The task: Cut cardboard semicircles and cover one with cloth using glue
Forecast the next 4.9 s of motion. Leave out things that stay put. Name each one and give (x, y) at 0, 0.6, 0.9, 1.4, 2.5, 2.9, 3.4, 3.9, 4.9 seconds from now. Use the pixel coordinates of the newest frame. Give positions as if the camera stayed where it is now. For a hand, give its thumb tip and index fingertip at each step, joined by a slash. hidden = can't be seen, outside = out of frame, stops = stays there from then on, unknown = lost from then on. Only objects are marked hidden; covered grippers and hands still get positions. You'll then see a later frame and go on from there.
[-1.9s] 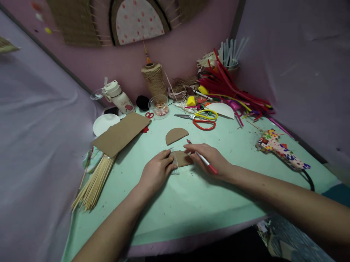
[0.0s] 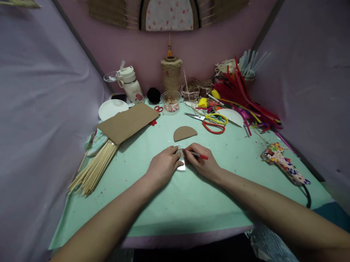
red and silver pen: (196, 154) (199, 166) (201, 170) (206, 167) (199, 156) (198, 155) (205, 147) (191, 130) (196, 153)
clear plastic protractor: (179, 159) (179, 159) (180, 159) (179, 159) (175, 157) (168, 151) (163, 153) (187, 192) (174, 158)
brown cardboard semicircle: (185, 133) (185, 133) (185, 133) (185, 133) (185, 133) (185, 133) (185, 133) (181, 133) (179, 163)
left hand: (182, 160)/(181, 159) (182, 160)/(182, 160) (182, 160)/(182, 160) (182, 160)/(183, 160) (182, 166)/(178, 143) (170, 147)/(166, 132) (166, 142)/(163, 134) (192, 176)/(188, 169) (177, 153)/(174, 147)
right hand: (187, 151)/(187, 156) (189, 162)/(190, 167) (190, 165)/(193, 171) (193, 164)/(197, 171) (188, 166)/(188, 151) (188, 165)/(188, 150) (193, 153)/(195, 141) (185, 137)/(184, 127) (185, 168)/(188, 152)

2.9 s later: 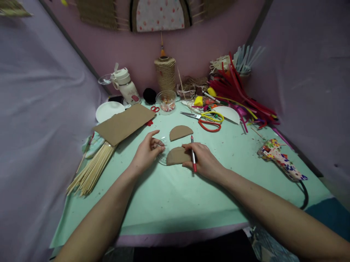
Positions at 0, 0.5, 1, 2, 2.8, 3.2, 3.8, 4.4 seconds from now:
red and silver pen: (194, 154) (199, 146) (186, 129) (190, 153) (192, 161) (197, 159) (194, 157) (193, 159)
clear plastic protractor: (164, 151) (157, 153) (180, 192) (168, 158) (177, 161) (181, 165) (180, 164) (175, 167)
brown cardboard semicircle: (180, 132) (180, 132) (177, 132) (174, 163) (180, 165) (183, 167) (181, 163) (175, 165)
left hand: (165, 147)/(161, 132) (160, 143)/(158, 134) (185, 175)/(182, 168) (170, 153)/(168, 147) (182, 176)/(186, 153) (183, 174)/(181, 160) (181, 177)/(182, 156) (167, 179)/(176, 158)
right hand: (184, 165)/(183, 149) (188, 152)/(189, 140) (180, 137)/(179, 126) (179, 167)/(182, 151) (183, 169)/(185, 163) (191, 174)/(191, 162) (190, 172)/(186, 160) (189, 173)/(185, 161)

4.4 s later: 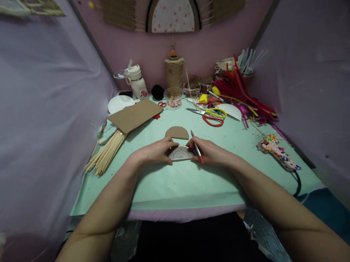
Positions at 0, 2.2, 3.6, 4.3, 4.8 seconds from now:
left hand: (174, 163)/(182, 147) (166, 160)/(178, 153) (172, 159)/(178, 151) (173, 147)/(176, 142) (174, 167)/(179, 146)
right hand: (194, 159)/(190, 149) (192, 158)/(188, 152) (192, 157)/(191, 150) (191, 148)/(192, 146) (191, 154)/(191, 150)

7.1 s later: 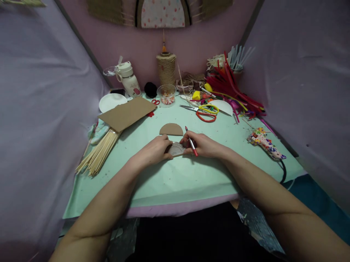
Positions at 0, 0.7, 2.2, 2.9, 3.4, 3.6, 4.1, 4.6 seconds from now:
red and silver pen: (191, 142) (187, 147) (208, 142) (190, 164) (190, 164) (190, 164) (190, 163) (195, 160)
left hand: (174, 156)/(173, 149) (166, 149)/(171, 144) (172, 154)/(178, 150) stops
right hand: (185, 152)/(183, 143) (180, 152)/(183, 149) (193, 135)/(185, 140) (180, 161)/(181, 163) (180, 160)/(180, 162) (180, 160)/(180, 162) (179, 160)/(181, 163) (183, 155)/(179, 150)

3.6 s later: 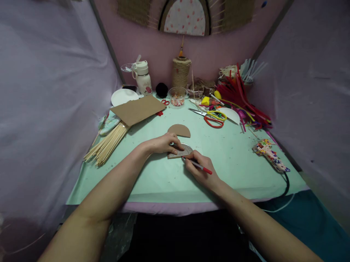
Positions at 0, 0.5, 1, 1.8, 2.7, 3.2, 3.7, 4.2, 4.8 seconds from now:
red and silver pen: (197, 165) (197, 164) (203, 161) (199, 166) (187, 128) stops
right hand: (187, 160)/(187, 162) (187, 160)/(188, 163) (192, 156)/(188, 150) (193, 156)/(184, 152) (180, 134)/(182, 135) stops

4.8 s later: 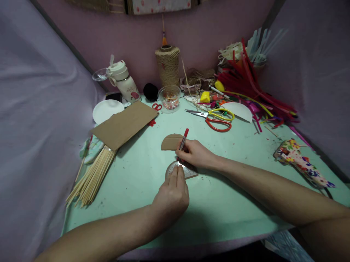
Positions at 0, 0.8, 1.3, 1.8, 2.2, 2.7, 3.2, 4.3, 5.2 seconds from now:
red and silver pen: (183, 143) (186, 140) (196, 141) (199, 173) stops
clear plastic protractor: (179, 171) (195, 181) (166, 167) (175, 169) (174, 172) (176, 172) stops
left hand: (181, 184)/(185, 170) (192, 190)/(197, 182) (163, 166)/(163, 169) (190, 181)/(180, 166) (177, 184)/(182, 163) (181, 183)/(180, 165) (182, 184)/(182, 167) stops
right hand: (178, 153)/(179, 155) (178, 150)/(180, 149) (187, 145)/(180, 145) (190, 179)/(180, 169) (191, 179)/(183, 171) (190, 178)/(182, 170) (191, 177)/(182, 171) (190, 177)/(183, 172) (190, 177)/(184, 173)

